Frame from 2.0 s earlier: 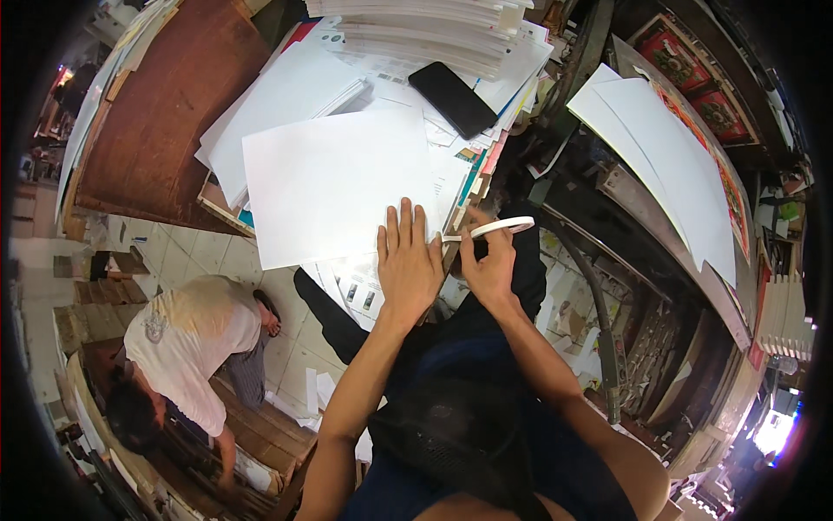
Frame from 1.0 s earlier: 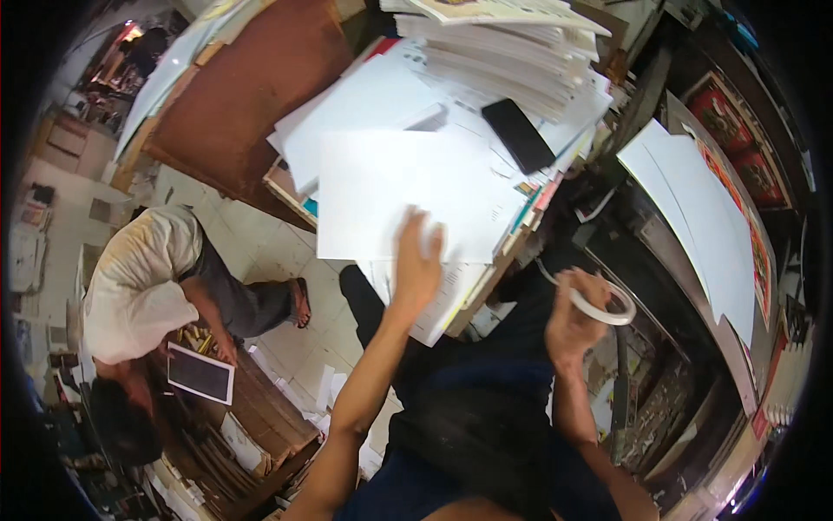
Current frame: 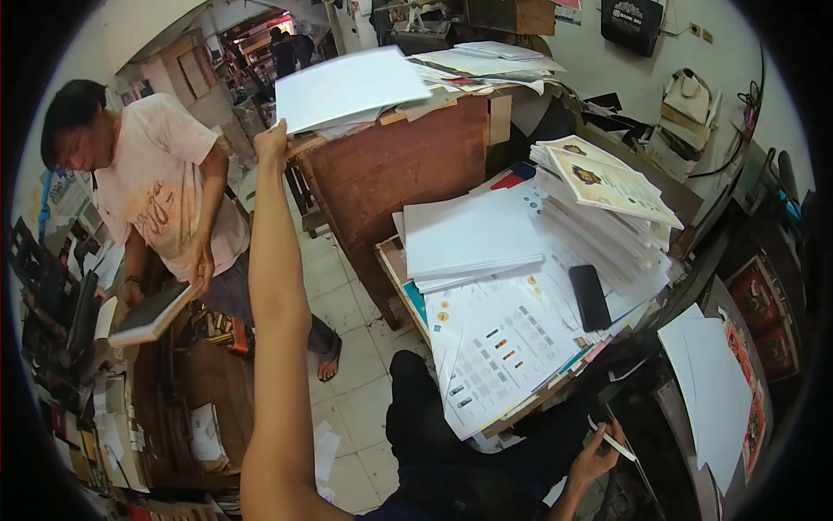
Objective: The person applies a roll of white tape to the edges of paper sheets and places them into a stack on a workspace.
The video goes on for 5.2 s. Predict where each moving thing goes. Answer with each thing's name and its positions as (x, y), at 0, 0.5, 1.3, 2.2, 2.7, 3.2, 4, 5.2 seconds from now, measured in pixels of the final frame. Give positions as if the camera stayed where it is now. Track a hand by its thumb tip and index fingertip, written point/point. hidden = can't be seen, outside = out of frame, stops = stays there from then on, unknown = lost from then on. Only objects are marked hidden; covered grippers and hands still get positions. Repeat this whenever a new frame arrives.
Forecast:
roll of white tape: (618, 447) (613, 436) (573, 405) (609, 402) (564, 378) (507, 369) (500, 369) (498, 368)
white paper sheet: (349, 89) (321, 151) stops
white paper sheet: (470, 232) (470, 232) (470, 232) (502, 316) (499, 313) (506, 310) stops
left hand: (285, 112)/(292, 124) (464, 219)/(442, 189) (517, 389)/(519, 380) (490, 382)/(485, 353) (462, 374)/(436, 344) (462, 385)/(437, 349) (459, 386)/(440, 362) (459, 385)/(439, 361)
right hand: (602, 426)/(615, 417) (595, 419)/(609, 408) (572, 400)/(574, 383) (583, 382)/(610, 364) (528, 367)/(554, 342) (468, 364)/(481, 347) (468, 363)/(484, 338) (466, 362)/(479, 335)

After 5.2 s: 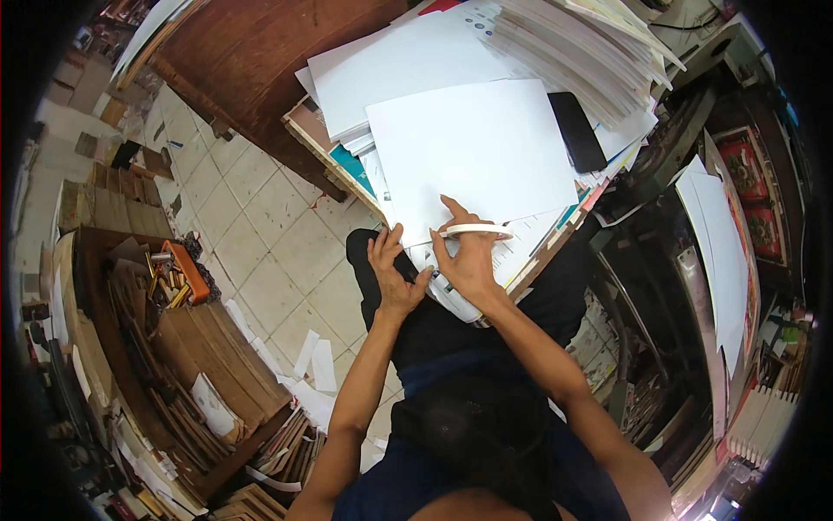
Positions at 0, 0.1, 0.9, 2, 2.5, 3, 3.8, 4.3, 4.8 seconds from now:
roll of white tape: (478, 232) (478, 232) (529, 214) (557, 200) (548, 196) (562, 227) (588, 232) stops
white paper sheet: (470, 155) (470, 155) (470, 155) (470, 155) (470, 155) (448, 177) stops
left hand: (433, 262)/(400, 239) (432, 262)/(401, 239) (428, 260)/(406, 240) (425, 261)/(403, 240) (403, 247)/(386, 230) (466, 232)/(464, 201) stops
right hand: (435, 232)/(442, 195) (437, 232)/(443, 196) (489, 205)/(506, 177) (523, 202)/(532, 179) (517, 203)/(522, 182) (530, 227)/(541, 211) (561, 233)/(565, 222) stops

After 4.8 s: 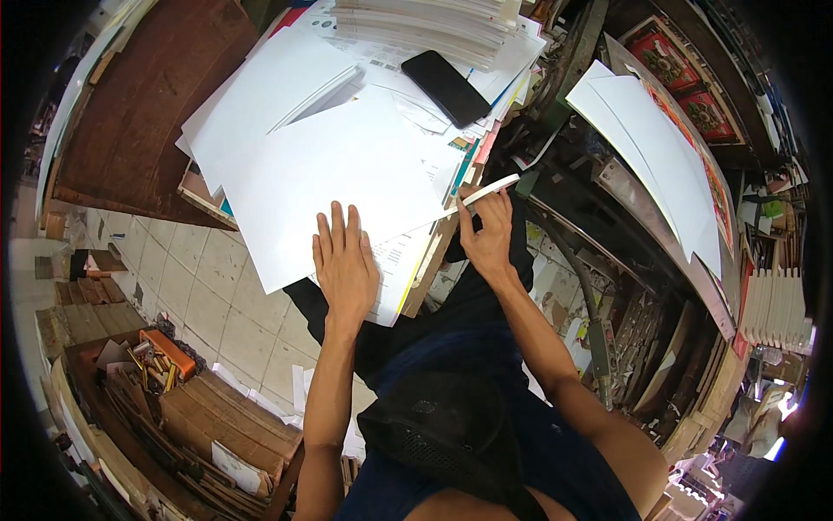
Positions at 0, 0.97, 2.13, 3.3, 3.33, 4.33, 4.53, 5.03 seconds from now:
roll of white tape: (491, 188) (488, 197) (550, 239) (462, 236) (464, 242) (559, 258) (553, 238) (535, 253)
white paper sheet: (331, 185) (328, 181) (124, 122) hidden hidden hidden hidden hidden
white paper sheet: (262, 94) (262, 94) (262, 94) (262, 94) (262, 94) (281, 90) (276, 94) (318, 132)
left hand: (362, 234)/(349, 206) (435, 213)/(419, 181) (37, 250)/(41, 231) (437, 257)/(426, 235) (437, 261)/(428, 241) (292, 133)/(273, 113) (272, 135)/(258, 119) (322, 203)/(320, 173)
right hand: (463, 202)/(462, 190) (454, 210)/(456, 197) (520, 238)/(524, 228) (478, 252)/(444, 198) (476, 247)/(440, 202) (520, 237)/(518, 231) (514, 224)/(511, 214) (491, 243)/(495, 223)

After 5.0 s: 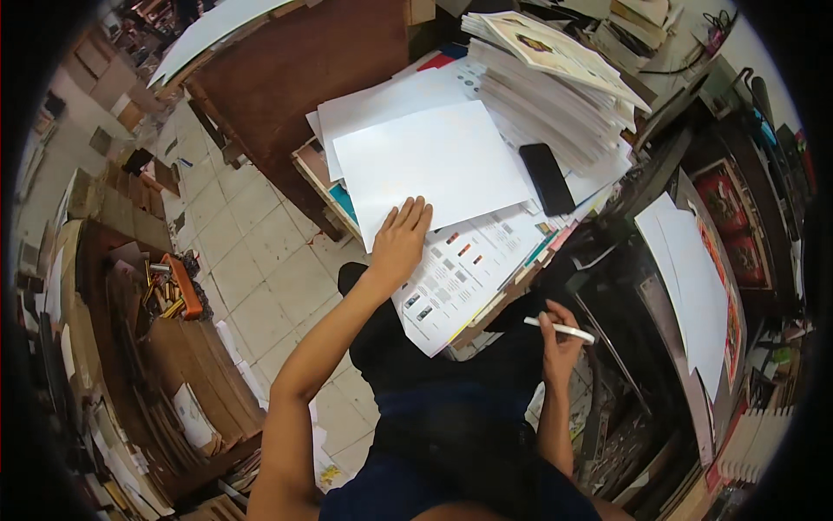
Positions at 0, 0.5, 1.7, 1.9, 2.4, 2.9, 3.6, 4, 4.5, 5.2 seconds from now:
roll of white tape: (571, 332) (500, 279) (442, 285) (444, 286) (540, 249) (545, 242) (540, 240) (539, 237) (518, 285) (554, 293)
white paper sheet: (432, 169) (457, 206) (455, 205) (455, 205) (455, 205) (455, 205) (455, 205) (455, 205) (438, 220) (439, 221)
left hand: (418, 228)/(428, 203) (428, 287)/(412, 251) (411, 296)/(389, 273) (410, 295)/(394, 276) (402, 292)/(392, 280) (395, 291)/(388, 278) unknown
right hand: (541, 313)/(548, 299) (453, 270)/(464, 240) (405, 274)/(408, 251) (406, 275)/(409, 252) (504, 240)/(511, 225) (515, 245)/(522, 231) (514, 246)/(518, 235) (513, 247)/(517, 240) (487, 280)/(494, 273) (528, 284)/(532, 277)

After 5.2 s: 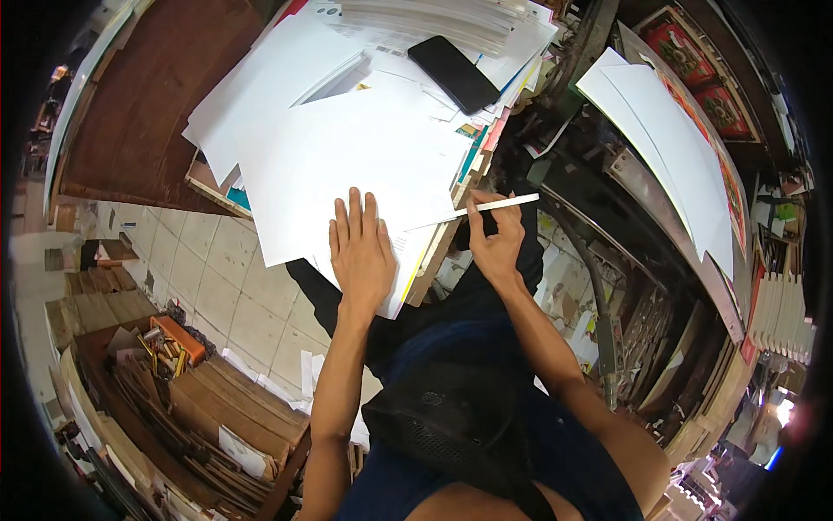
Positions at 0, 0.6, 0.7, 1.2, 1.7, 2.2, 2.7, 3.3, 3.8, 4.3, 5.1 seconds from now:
roll of white tape: (508, 202) (505, 204) (504, 204) (499, 202) (499, 207) (549, 217) (562, 234) (570, 230) (565, 225) (546, 222) (493, 262)
white paper sheet: (345, 173) (346, 173) (346, 172) (347, 170) (341, 171) (346, 165) (411, 245) hidden (31, 231) stops
white paper sheet: (262, 89) (262, 89) (262, 89) (262, 89) (262, 89) (262, 89) (262, 89) (262, 89) (264, 94) (358, 162) (362, 169)
left hand: (379, 223)/(367, 191) (379, 222)/(367, 191) (379, 222)/(366, 191) (396, 214)/(377, 181) (446, 216)/(432, 180) (418, 199)/(399, 168) (382, 310)/(397, 266) unknown
right hand: (473, 202)/(475, 193) (472, 205)/(474, 194) (472, 205)/(473, 194) (469, 207)/(471, 195) (466, 212)/(468, 201) (507, 210)/(513, 206) (529, 226)/(532, 217) (542, 223)/(545, 215) (534, 218)/(537, 209) (547, 223)/(533, 201) (440, 264)/(432, 242)

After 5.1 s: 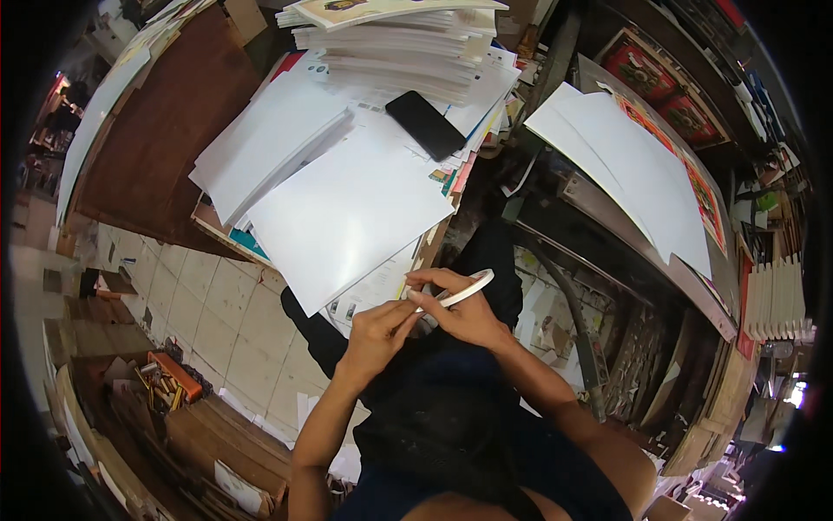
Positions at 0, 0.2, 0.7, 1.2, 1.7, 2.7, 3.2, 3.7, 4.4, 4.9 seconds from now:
roll of white tape: (465, 289) (462, 279) (436, 244) (368, 267) (371, 278) (372, 287) (377, 299) (364, 281) (366, 280) (378, 279)
white paper sheet: (349, 214) (349, 214) (335, 208) stops
left hand: (416, 312)/(417, 299) (390, 303)/(384, 284) (361, 284)/(337, 259) (352, 308)/(304, 294) (352, 310)/(311, 298) (349, 305)/(315, 290) (346, 304)/(315, 290) (348, 307)/(313, 293) (349, 309)/(322, 298) (350, 308)/(324, 299)
right hand: (416, 293)/(410, 275) (416, 287)/(409, 271) (383, 252)/(380, 227) (331, 284)/(316, 267) (334, 283)/(320, 268) (335, 290)/(316, 275) (338, 301)/(319, 289) (328, 288)/(307, 269) (332, 284)/(309, 267) (336, 283)/(330, 243)

